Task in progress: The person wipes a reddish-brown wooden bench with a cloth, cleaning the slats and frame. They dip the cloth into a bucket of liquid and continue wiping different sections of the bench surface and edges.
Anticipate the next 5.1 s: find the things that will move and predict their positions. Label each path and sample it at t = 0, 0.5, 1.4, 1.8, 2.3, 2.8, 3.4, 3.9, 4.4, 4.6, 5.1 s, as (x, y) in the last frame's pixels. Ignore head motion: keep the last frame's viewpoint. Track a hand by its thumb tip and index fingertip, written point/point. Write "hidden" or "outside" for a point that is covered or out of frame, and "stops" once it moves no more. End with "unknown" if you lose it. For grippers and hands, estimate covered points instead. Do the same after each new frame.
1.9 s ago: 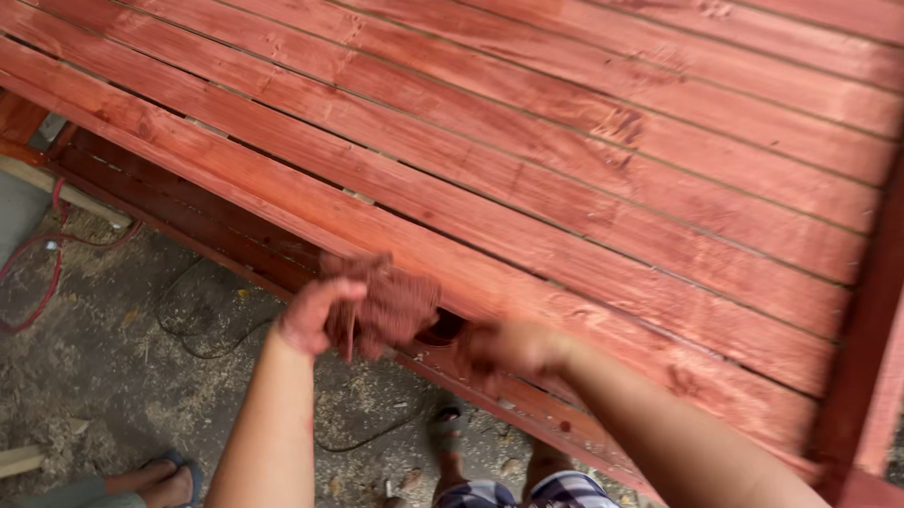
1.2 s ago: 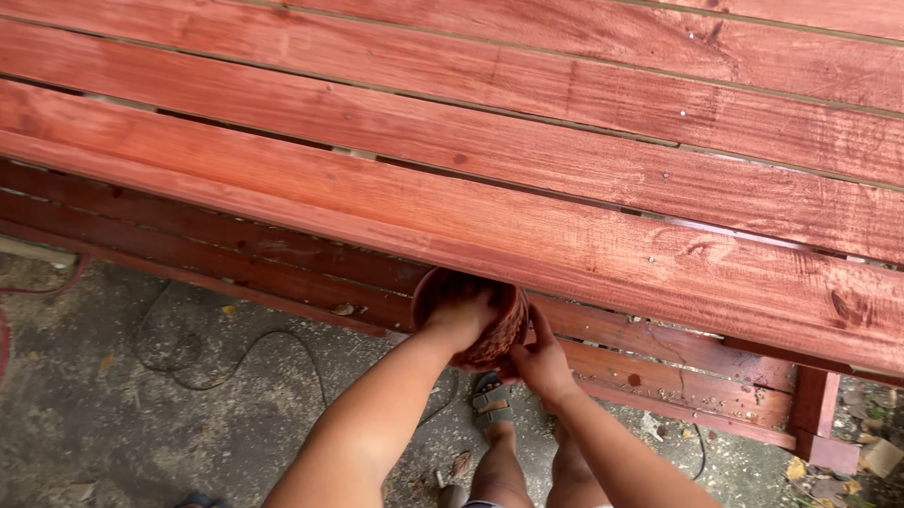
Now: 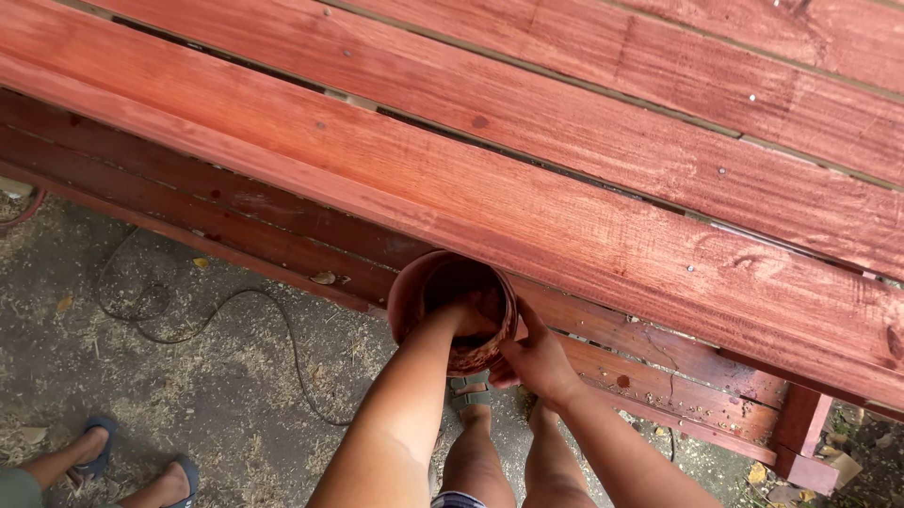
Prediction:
reddish-brown stained cloth: (484, 306) (485, 301) (482, 316) (474, 315) (472, 301) (476, 314) (472, 302) (475, 295) (473, 298) (473, 298) (455, 319)
small reddish plastic bucket: (453, 312) (470, 305) stops
left hand: (494, 317)/(490, 312) (474, 306)/(464, 299) (492, 280)/(479, 263) (462, 262)/(493, 268) (498, 288)/(477, 274) (466, 271)/(471, 267) (481, 280)/(474, 287) (435, 277)/(462, 264) (474, 264)/(488, 260) (475, 263)/(490, 262) (434, 289)/(451, 279)
right hand: (503, 343)/(519, 299) (513, 316)/(516, 343) (483, 300)/(456, 289) (478, 288)/(446, 292) (480, 257)/(445, 269) (489, 271)/(461, 274) (483, 259)/(443, 269) (475, 258)/(484, 254) (469, 272)/(476, 275) (468, 272)/(475, 269) (452, 346)/(447, 303)

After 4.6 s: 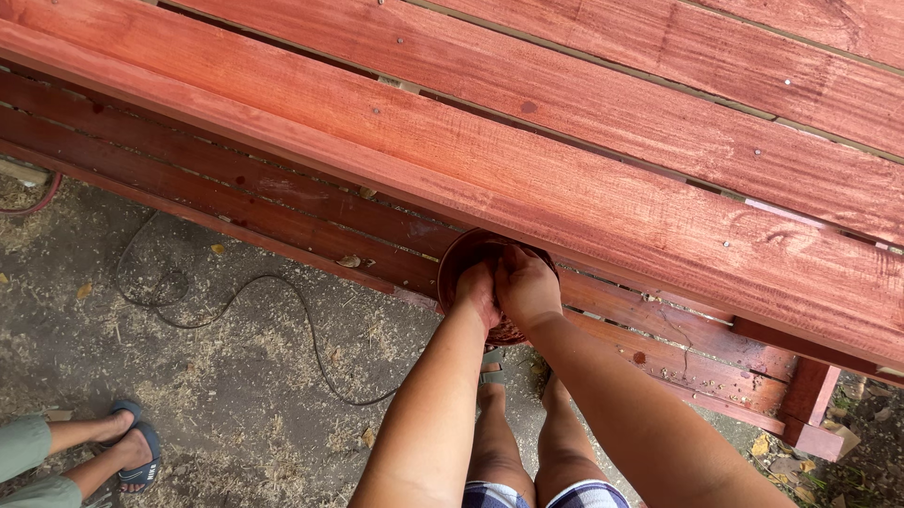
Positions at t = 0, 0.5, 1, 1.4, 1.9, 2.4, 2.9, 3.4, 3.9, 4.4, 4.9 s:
reddish-brown stained cloth: (497, 279) (483, 298) (643, 173) (894, 75) (849, 34) outside outside outside outside outside outside
left hand: (497, 245)/(511, 244) (464, 269)/(479, 260) (588, 207)/(607, 130) (873, 61)/(811, 59) (849, 82)/(892, 32) outside outside outside outside outside outside
right hand: (494, 253)/(500, 251) (481, 324)/(473, 284) (665, 195)/(668, 162) outside outside outside outside outside outside outside outside

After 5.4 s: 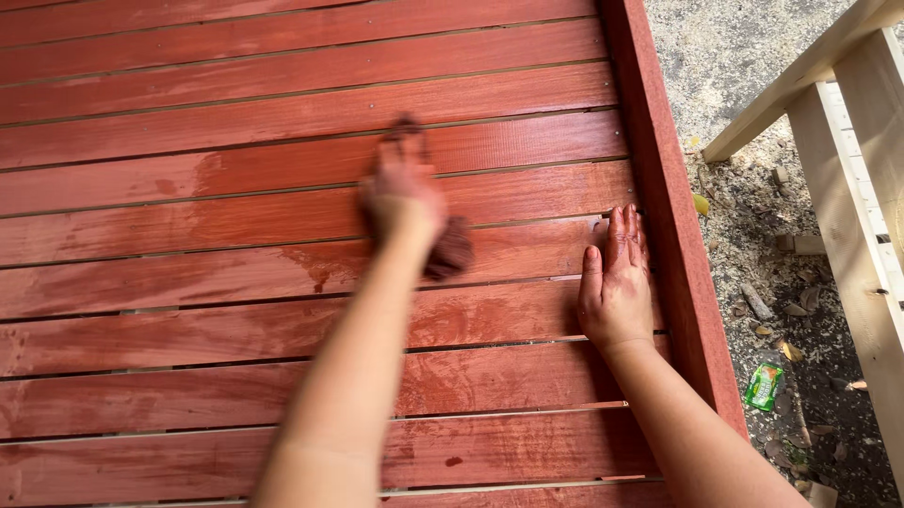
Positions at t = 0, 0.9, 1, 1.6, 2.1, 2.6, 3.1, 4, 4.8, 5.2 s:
reddish-brown stained cloth: (427, 212) (310, 223) (257, 226) (560, 194) (406, 211) (395, 211) (582, 192) (597, 166) (203, 252) (506, 231)
left hand: (388, 146)/(395, 137) (256, 168)/(264, 166) (203, 182)/(195, 179) (584, 229)/(569, 181) (409, 232)/(416, 207) (402, 218)/(396, 210) (577, 218)/(584, 186) (618, 192)/(620, 169) (228, 269)/(208, 247) (537, 248)/(531, 216)
right hand: (592, 249)/(621, 208) (624, 244)/(646, 203) (623, 244)/(647, 203) (623, 250)/(652, 205) (620, 244)/(651, 203) (610, 309)/(647, 266) (622, 314)/(657, 269) (629, 310)/(653, 270) (630, 300)/(655, 263) (641, 308)/(661, 267)

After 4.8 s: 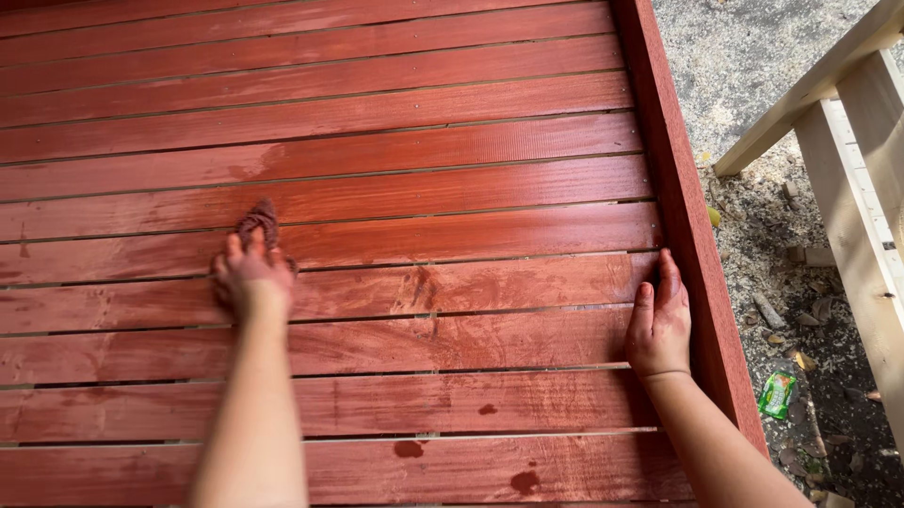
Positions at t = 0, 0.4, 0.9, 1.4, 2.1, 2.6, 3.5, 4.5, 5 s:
reddish-brown stained cloth: (254, 237) (528, 225) (476, 234) (481, 238) (621, 234) (284, 271) (483, 277) (607, 272) (260, 294)
left hand: (275, 253)/(258, 233) (557, 241)/(552, 212) (479, 250)/(478, 237) (496, 233)/(490, 232) (620, 257)/(630, 238) (315, 291)/(294, 260) (490, 304)/(495, 282) (619, 304)/(621, 283) (277, 301)/(270, 287)
right hand: (644, 285)/(666, 251) (654, 289)/(673, 255) (657, 289)/(677, 255) (652, 289)/(673, 254) (663, 298)/(677, 265) (656, 344)/(682, 307) (656, 347)/(683, 309) (656, 346)/(681, 306) (646, 352)/(676, 315)

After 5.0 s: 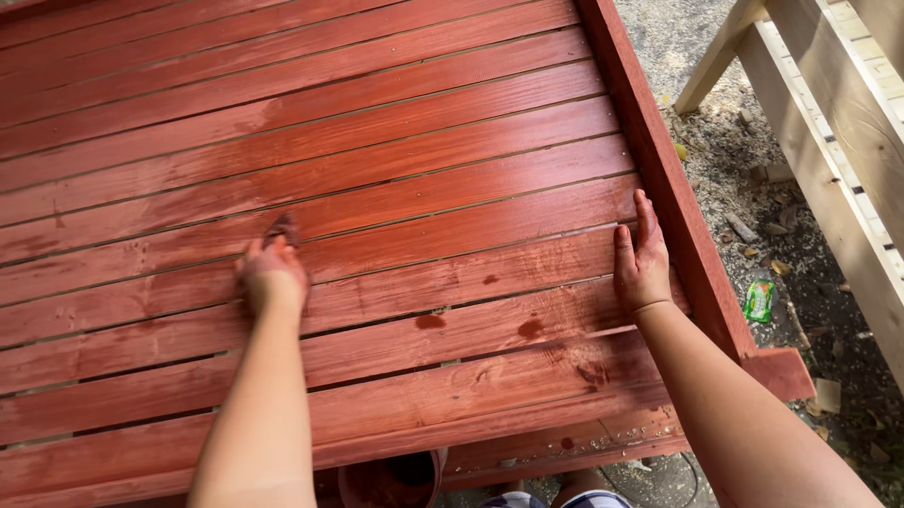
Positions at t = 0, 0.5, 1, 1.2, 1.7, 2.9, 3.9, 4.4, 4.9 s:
reddish-brown stained cloth: (275, 243) (442, 222) (600, 194) (487, 219) (364, 255) (299, 292) (605, 249) (346, 329) (549, 305)
left hand: (292, 247)/(283, 238) (470, 245)/(457, 218) (606, 223)/(611, 201) (494, 241)/(491, 221) (385, 270)/(373, 253) (303, 291)/(306, 277) (587, 277)/(604, 262) (336, 337)/(350, 326) (535, 331)/(562, 324)
right hand: (620, 227)/(641, 192) (657, 268)/(669, 235) (675, 273)/(674, 235) (663, 265)/(662, 231) (662, 254)/(652, 225) (631, 257)/(620, 227) (667, 299)/(662, 263) (605, 313)/(652, 293) (602, 332)/(646, 310)

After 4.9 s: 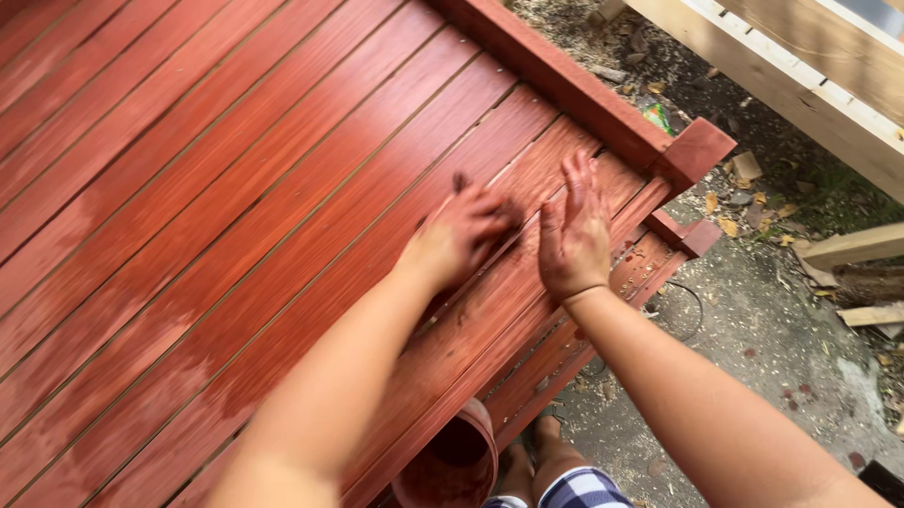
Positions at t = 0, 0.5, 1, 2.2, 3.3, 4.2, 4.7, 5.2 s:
reddish-brown stained cloth: (487, 214) (512, 181) (318, 391) (446, 269) (593, 165) (384, 404) (558, 183) (483, 272)
left hand: (490, 245)/(509, 223) (525, 214)/(533, 192) (330, 425)/(333, 405) (452, 308)/(457, 279) (623, 202)/(650, 175) (381, 429)/(393, 406) (578, 200)/(598, 175) (485, 311)/(501, 287)
right hand: (544, 201)/(568, 159) (554, 199)/(580, 158) (534, 219)/(592, 190) (551, 236)/(596, 213) (547, 260)/(591, 232) (562, 239)/(602, 212) (545, 256)/(583, 226) (554, 253)/(589, 222)

